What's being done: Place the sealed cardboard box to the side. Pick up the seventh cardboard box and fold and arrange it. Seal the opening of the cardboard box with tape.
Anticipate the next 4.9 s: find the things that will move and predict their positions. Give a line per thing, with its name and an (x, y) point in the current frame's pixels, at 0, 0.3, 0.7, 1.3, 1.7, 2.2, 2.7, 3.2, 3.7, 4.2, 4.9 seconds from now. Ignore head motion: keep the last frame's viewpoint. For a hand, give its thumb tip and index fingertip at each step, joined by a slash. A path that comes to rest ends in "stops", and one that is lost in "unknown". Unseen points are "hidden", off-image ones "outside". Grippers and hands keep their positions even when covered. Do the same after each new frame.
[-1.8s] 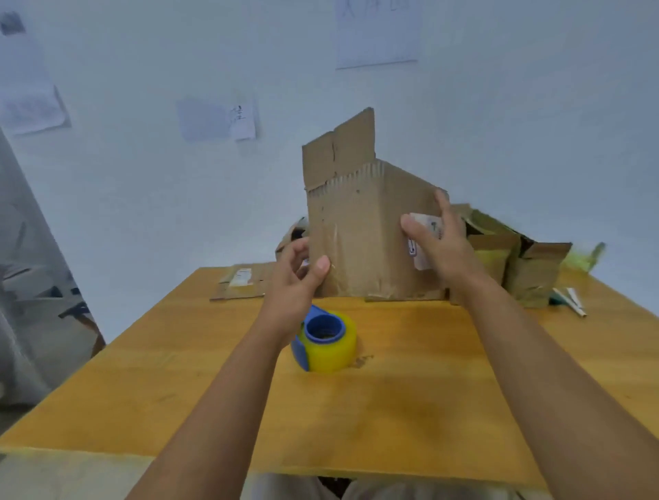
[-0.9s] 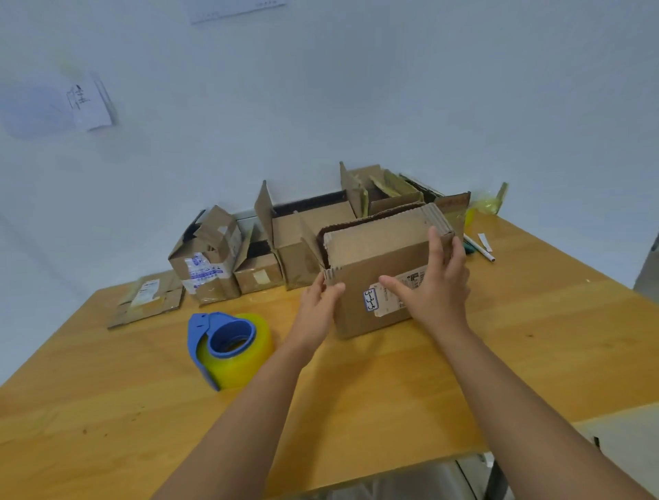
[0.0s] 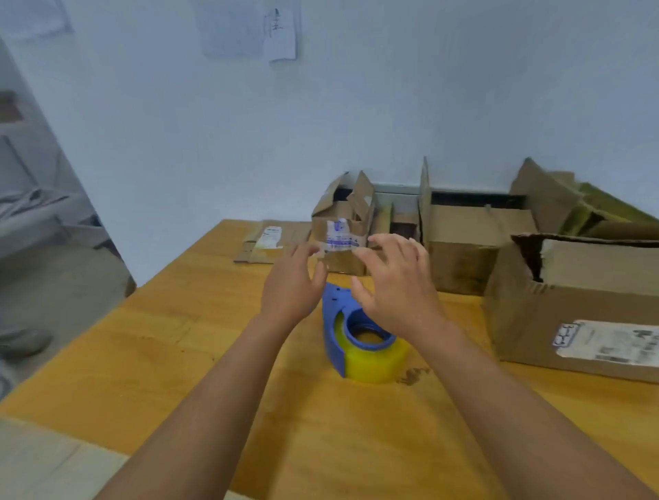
small brown cardboard box: (273, 241) (273, 241) (270, 241) (244, 251) (186, 309) (201, 321) (210, 322) (215, 325) (217, 325) (238, 335) (256, 323)
blue tape dispenser with yellowish tape roll: (364, 337) (364, 337) (364, 337) (364, 337) (364, 337) (364, 337) (364, 337) (364, 337) (364, 337) (364, 337) (361, 324)
left hand: (320, 261)/(317, 246) (276, 271)/(269, 255) (296, 262)/(286, 251) (215, 263)/(221, 265) (101, 301)/(131, 303) (171, 322)/(157, 284) (166, 302)/(160, 294) (180, 297)/(184, 271) (206, 304)/(195, 275) (226, 321)/(215, 298) (235, 313)/(236, 292)
right hand: (355, 280)/(360, 254) (304, 264)/(306, 247) (307, 253)/(309, 240) (272, 282)/(275, 260) (217, 286)/(263, 239) (223, 316)/(236, 273) (244, 285)/(240, 281) (244, 280)/(252, 238) (237, 301)/(244, 268) (251, 312)/(257, 282) (317, 336)/(338, 292)

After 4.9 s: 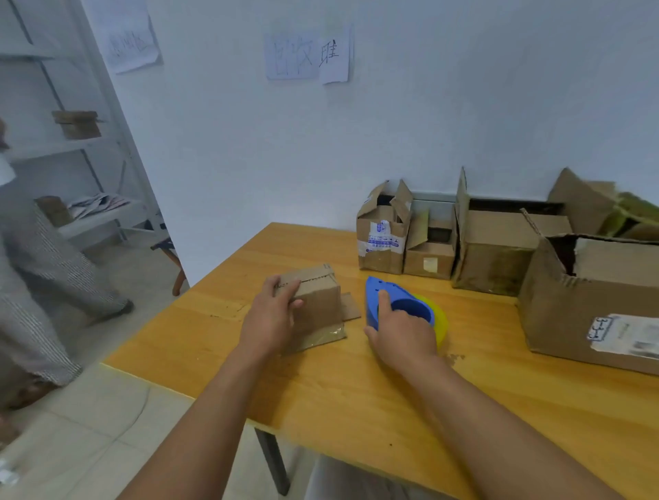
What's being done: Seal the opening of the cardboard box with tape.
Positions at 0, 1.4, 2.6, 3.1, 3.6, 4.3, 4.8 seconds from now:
small brown cardboard box: (312, 306) (336, 310) (331, 309) stops
blue tape dispenser with yellowish tape roll: (406, 312) (343, 234) (343, 235) (341, 238) (365, 242) (375, 248) (363, 247)
left hand: (295, 297)/(294, 280) (321, 290)/(313, 273) (304, 257)/(305, 257) (295, 266)/(298, 267) (296, 260)/(297, 267) (289, 269)/(288, 281) (295, 279)/(296, 301)
right hand: (365, 321)/(384, 284) (351, 227)/(355, 206) (354, 232)/(352, 210) (345, 230)/(339, 211) (365, 230)/(356, 214) (369, 238)/(361, 224) (360, 236)/(351, 224)

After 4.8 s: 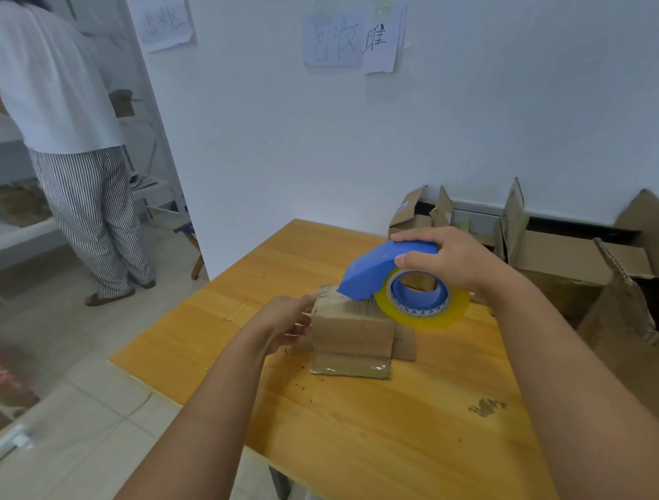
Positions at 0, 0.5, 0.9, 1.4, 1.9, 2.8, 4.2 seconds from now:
small brown cardboard box: (352, 331) (358, 327) (359, 322) (365, 326) (367, 328) (363, 311) (362, 315)
blue tape dispenser with yellowish tape roll: (411, 283) (410, 285) (411, 287) (407, 284) (433, 311) (464, 350) (477, 353)
left hand: (317, 291)/(316, 315) (343, 310)/(327, 284) (352, 300)/(331, 269) (366, 303)/(360, 274) (365, 305)/(362, 278) (379, 319)/(383, 292) (387, 310)/(386, 291)
right hand: (399, 256)/(387, 239) (398, 254)/(394, 238) (408, 252)/(402, 234) (408, 251)/(405, 239) (443, 295)/(439, 267) (464, 340)/(470, 312) (461, 316)/(459, 301)

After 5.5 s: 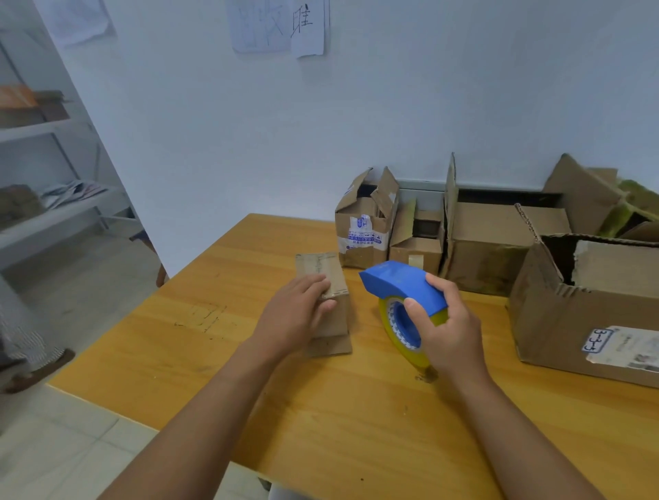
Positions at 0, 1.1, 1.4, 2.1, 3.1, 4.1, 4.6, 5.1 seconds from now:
blue tape dispenser with yellowish tape roll: (406, 309) (405, 309) (407, 309) (391, 269) (358, 246) (412, 281) (417, 278) (396, 292)
left hand: (332, 300)/(327, 281) (325, 298)/(329, 279) (331, 298)/(331, 286) (327, 302)/(328, 296) (282, 238)/(308, 265) (312, 262)/(310, 274) (313, 257)/(318, 265) (300, 278)/(301, 292)
right hand: (410, 301)/(425, 279) (411, 299)/(423, 276) (406, 295)/(424, 278) (405, 250)/(416, 230) (382, 230)/(378, 209) (431, 263)/(421, 239) (436, 258)/(429, 235) (405, 277)/(396, 252)

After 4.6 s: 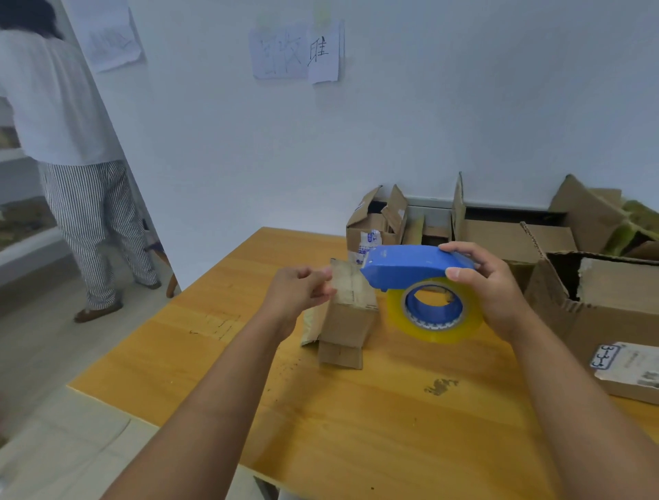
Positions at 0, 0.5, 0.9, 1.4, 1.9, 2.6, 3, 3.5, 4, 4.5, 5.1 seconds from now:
small brown cardboard box: (346, 312) (346, 312) (346, 312) (346, 312) (325, 316) (325, 312) (324, 308) (332, 308) (330, 301) (327, 296) (328, 305)
blue tape dispenser with yellowish tape roll: (426, 291) (406, 304) (407, 306) (400, 307) (392, 307) (373, 311) (392, 314) (411, 323) (395, 308) (397, 305) (400, 306)
left hand: (326, 269)/(330, 277) (313, 289)/(314, 302) (312, 293)/(313, 306) (307, 302)/(309, 312) (308, 301)/(302, 297) (334, 327)/(319, 287) (322, 321)/(316, 299) (316, 333)/(324, 298) (339, 298)/(326, 302) (346, 312)/(327, 312) (340, 297)/(329, 298)
right hand: (445, 272)/(438, 250) (415, 289)/(406, 266) (415, 292)/(404, 270) (405, 295)/(395, 272) (397, 297)/(388, 274) (376, 291)/(377, 276) (394, 300)/(390, 275) (383, 302)/(379, 288) (392, 295)/(404, 273) (397, 302)/(415, 282) (400, 306)/(418, 283)

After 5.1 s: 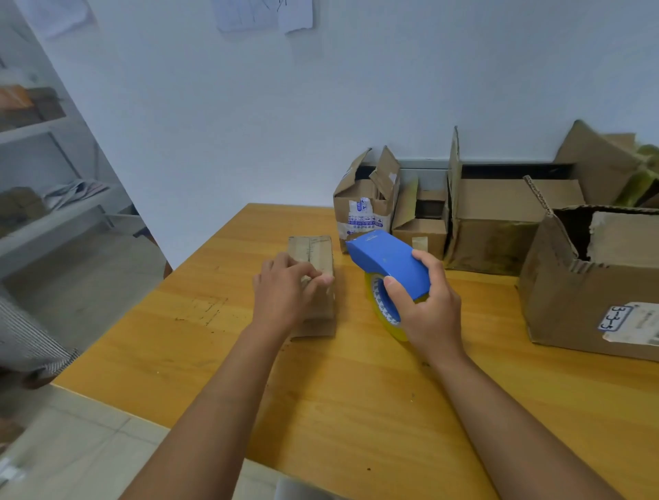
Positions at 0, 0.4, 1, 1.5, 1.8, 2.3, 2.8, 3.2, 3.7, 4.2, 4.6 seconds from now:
small brown cardboard box: (312, 283) (312, 283) (313, 284) (313, 284) (314, 283) (314, 280) (314, 278) (297, 284) stops
left hand: (328, 273)/(318, 275) (332, 290)/(315, 279) (320, 275)/(316, 274) (322, 284)/(316, 272) (318, 279)/(318, 274) (325, 282)/(320, 274) (323, 280)/(325, 266) (324, 283)/(316, 265) (315, 282)/(319, 265) (319, 283)/(320, 263) (332, 274)/(320, 270)

